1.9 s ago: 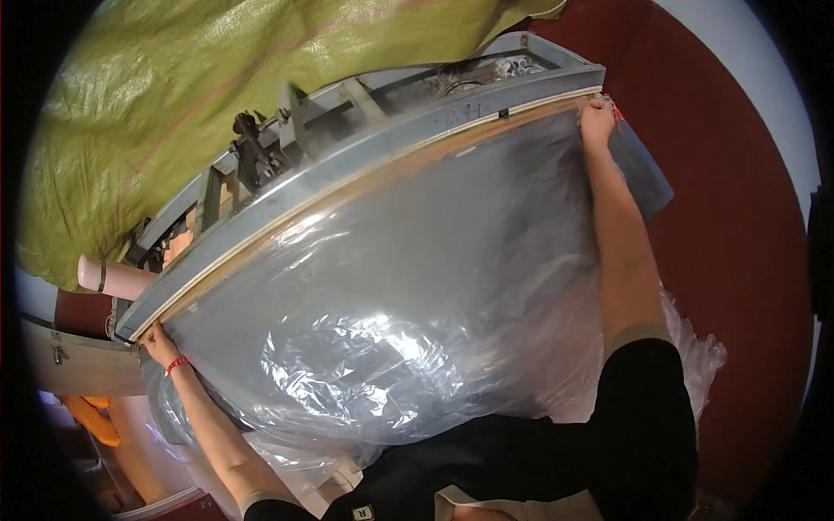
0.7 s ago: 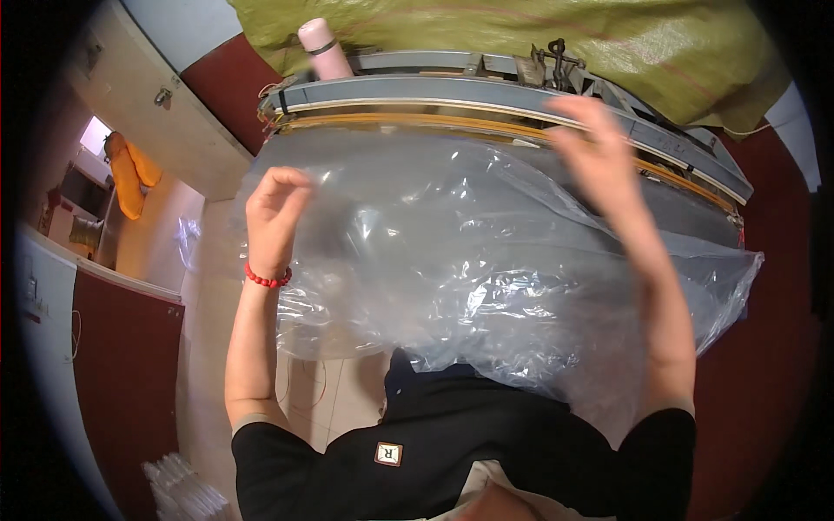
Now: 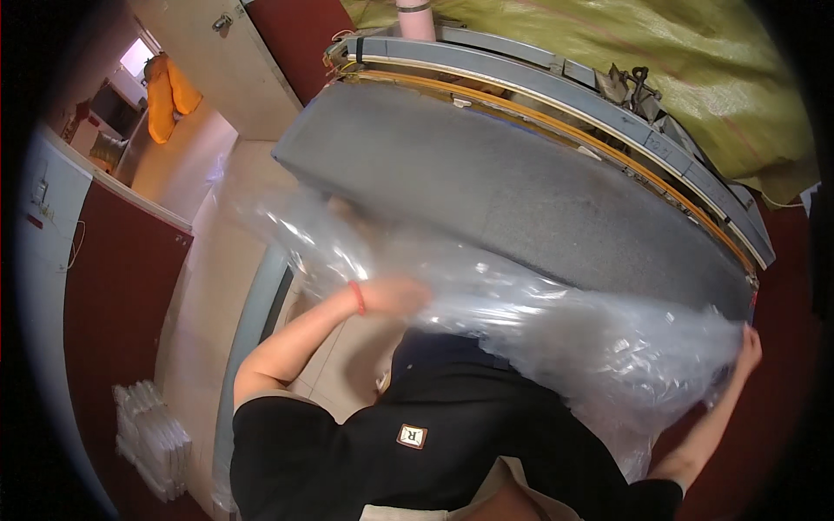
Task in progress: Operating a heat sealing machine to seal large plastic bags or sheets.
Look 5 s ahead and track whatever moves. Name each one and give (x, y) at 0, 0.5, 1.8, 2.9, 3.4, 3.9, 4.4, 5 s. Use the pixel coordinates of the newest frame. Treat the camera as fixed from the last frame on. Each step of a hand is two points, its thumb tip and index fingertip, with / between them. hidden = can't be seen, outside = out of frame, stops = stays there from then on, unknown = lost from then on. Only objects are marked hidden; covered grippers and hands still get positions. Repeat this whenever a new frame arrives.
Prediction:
large clear plastic bag: (534, 319) (490, 334) (455, 242) (510, 267) (593, 324) (640, 331) (571, 316) (537, 307)
left hand: (415, 300)/(422, 300) (291, 308)/(291, 286) (291, 128)/(282, 115) (361, 148)/(352, 112) (588, 176)/(585, 174) (643, 421)/(643, 425) (408, 291)/(423, 298) (251, 189)/(263, 190)
right hand: (750, 330)/(748, 330) (759, 393)/(755, 398) (743, 372)/(740, 374) (744, 327)/(745, 333) (743, 319)/(743, 323) (743, 318)/(742, 323) (743, 317)/(743, 321) (744, 323)/(744, 328)

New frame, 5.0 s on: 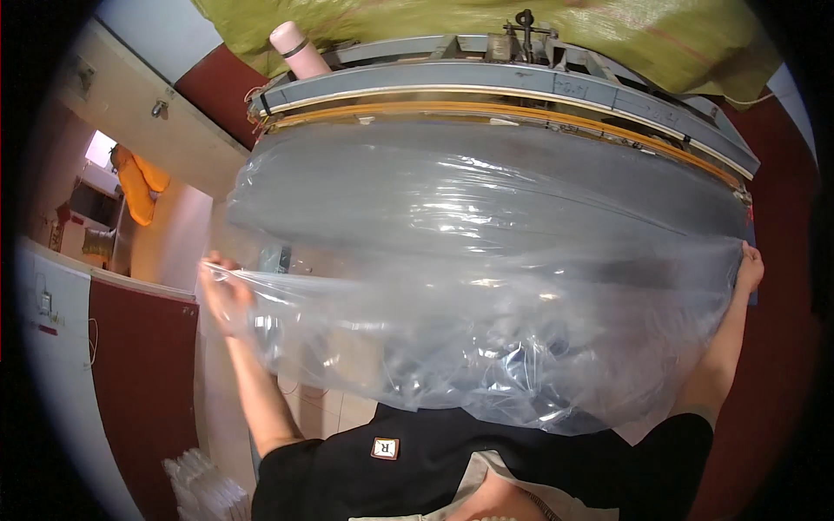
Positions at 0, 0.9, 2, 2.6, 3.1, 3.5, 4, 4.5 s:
large clear plastic bag: (476, 300) (460, 252) (527, 235) (536, 226) (530, 225) (479, 235) (443, 279) (515, 309)
left hand: (203, 264)/(212, 261) (333, 183)/(328, 154) (312, 112)/(318, 120) (298, 120)/(297, 126) (292, 120)/(295, 122) (296, 152)/(297, 151) (282, 229)/(288, 217) (372, 325)/(381, 320)
right hand: (746, 242)/(747, 248) (745, 249)/(747, 256) (764, 227)/(764, 226) (727, 177)/(728, 185) (734, 176)/(730, 178) (765, 200)/(770, 196) (369, 176)/(378, 175) (772, 260)/(771, 256)

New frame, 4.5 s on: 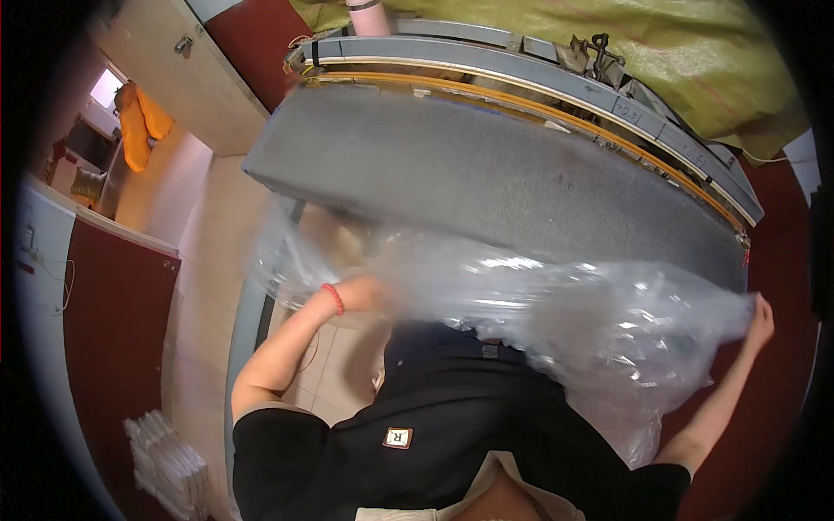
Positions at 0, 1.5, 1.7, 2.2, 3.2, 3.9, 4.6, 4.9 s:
large clear plastic bag: (534, 306) (476, 235) (481, 245) (563, 259) (620, 274) (550, 271) (530, 260) (522, 263)
left hand: (386, 303)/(396, 300) (264, 135)/(254, 124) (282, 137)/(273, 126) (317, 136)/(319, 103) (502, 101)/(523, 83) (434, 274)/(461, 252) (357, 199)/(355, 206) (415, 176)/(419, 145)
right hand: (760, 299)/(760, 296) (743, 297)/(741, 302) (743, 308)/(743, 313) (738, 285)/(740, 293) stops

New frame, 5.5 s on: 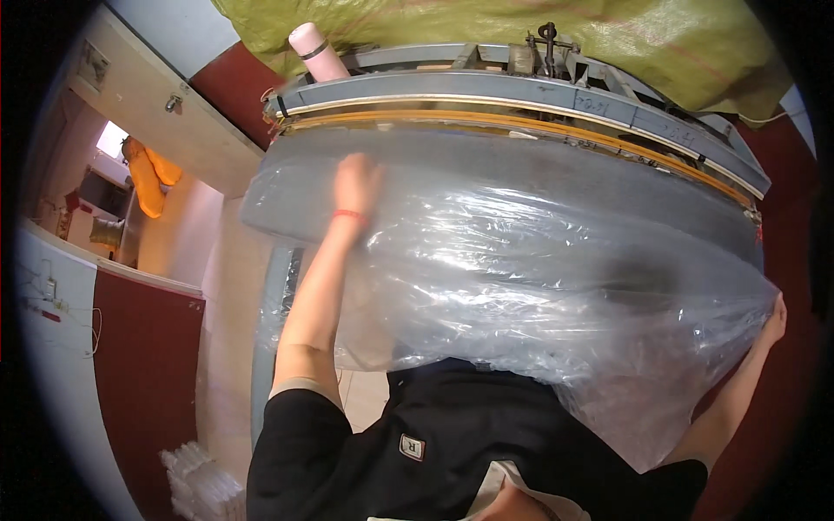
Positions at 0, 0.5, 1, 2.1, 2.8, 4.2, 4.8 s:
large clear plastic bag: (521, 287) (552, 265) (562, 242) (567, 278) (489, 315) (467, 302) (462, 273)
left hand: (380, 167)/(369, 166) (338, 135)/(347, 145) (324, 115)/(326, 125) (428, 135)/(428, 149) (439, 189)/(428, 175) (199, 236)/(199, 235) (277, 193)/(273, 182)
right hand: (780, 294)/(777, 295) (781, 261)/(775, 260) (743, 199)/(744, 208) (790, 321)/(792, 325) (478, 176)/(474, 173) (769, 260)/(767, 257) (766, 279)/(767, 285)

